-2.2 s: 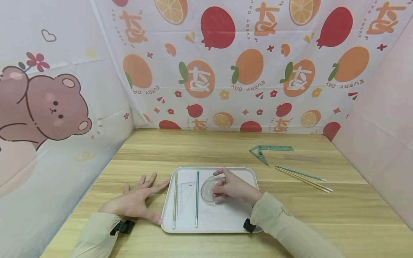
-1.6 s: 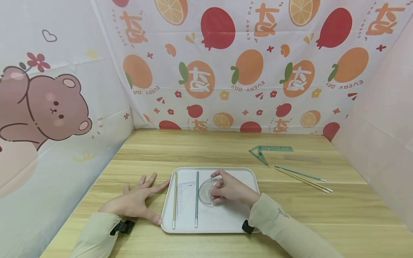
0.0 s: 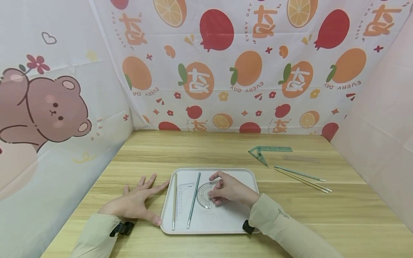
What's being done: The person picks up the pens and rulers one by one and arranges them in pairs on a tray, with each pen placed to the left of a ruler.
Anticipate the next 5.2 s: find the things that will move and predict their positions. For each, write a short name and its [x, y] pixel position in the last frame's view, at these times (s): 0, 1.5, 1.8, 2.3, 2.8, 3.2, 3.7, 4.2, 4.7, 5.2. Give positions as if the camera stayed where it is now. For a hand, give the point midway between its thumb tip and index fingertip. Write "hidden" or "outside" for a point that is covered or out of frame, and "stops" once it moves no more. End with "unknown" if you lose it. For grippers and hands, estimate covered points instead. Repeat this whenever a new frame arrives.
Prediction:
right hand: [198, 189] [206, 186] [210, 184] [220, 182] [230, 179] [239, 176] [251, 173] [260, 172] [268, 170] [276, 169]

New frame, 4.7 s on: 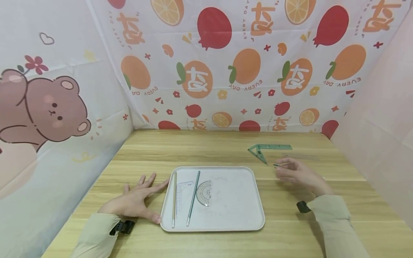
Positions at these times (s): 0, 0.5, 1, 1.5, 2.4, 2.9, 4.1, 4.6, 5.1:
yellow pencil: [296, 176] [296, 176] [296, 176] [296, 176] [296, 176] [289, 169] [280, 167] [277, 165] [272, 161]
right hand: [267, 168] [275, 167] [280, 170] [283, 170] [283, 173] [283, 174] [272, 168] [270, 165] [267, 163]

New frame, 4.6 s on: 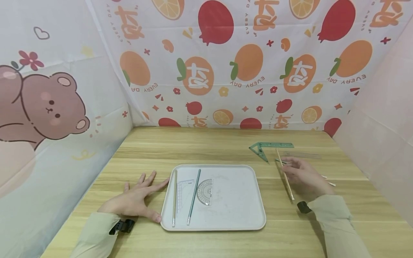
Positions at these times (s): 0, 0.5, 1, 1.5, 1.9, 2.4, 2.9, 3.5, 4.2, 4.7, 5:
yellow pencil: [285, 174] [281, 174] [276, 175] [271, 174] [266, 175] [257, 180] [250, 182] [242, 184] [233, 186] [229, 187] [227, 188]
right hand: [272, 164] [268, 162] [263, 162] [258, 163] [253, 163] [244, 165] [236, 167] [228, 168] [219, 169] [214, 172] [213, 173]

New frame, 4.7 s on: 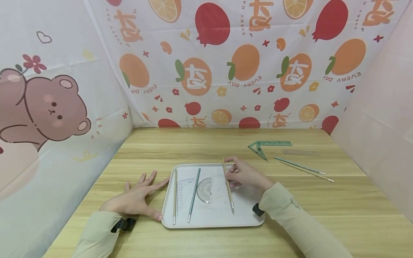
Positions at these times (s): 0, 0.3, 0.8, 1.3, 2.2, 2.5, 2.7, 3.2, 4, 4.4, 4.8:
yellow pencil: [228, 184] [226, 186] [223, 188] [220, 189] [217, 191] [216, 192] stops
right hand: [214, 170] [213, 171] [209, 173] [205, 176] [203, 178] stops

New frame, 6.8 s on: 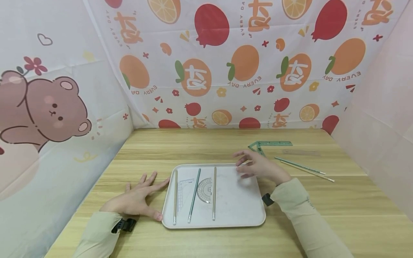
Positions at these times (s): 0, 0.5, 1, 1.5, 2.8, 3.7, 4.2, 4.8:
translucent green straight ruler: [275, 143] [275, 143] [275, 143] [275, 143] [275, 143] [275, 143] [275, 143] [261, 133]
right hand: [224, 164] [233, 157] [246, 151] [256, 143] [262, 141] [264, 143] [264, 143] [263, 146]

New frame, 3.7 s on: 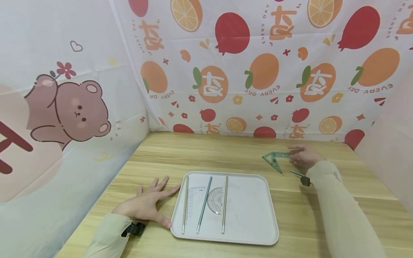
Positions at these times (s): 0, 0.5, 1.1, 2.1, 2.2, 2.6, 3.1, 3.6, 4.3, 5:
translucent green straight ruler: [285, 155] [285, 155] [285, 153] [285, 154] [285, 154] [286, 152] [288, 149] [284, 149] [279, 152] [270, 158]
right hand: [280, 153] [280, 153] [279, 157] [281, 158] [281, 158] [282, 155] [283, 147] [279, 146] [274, 149] [266, 153]

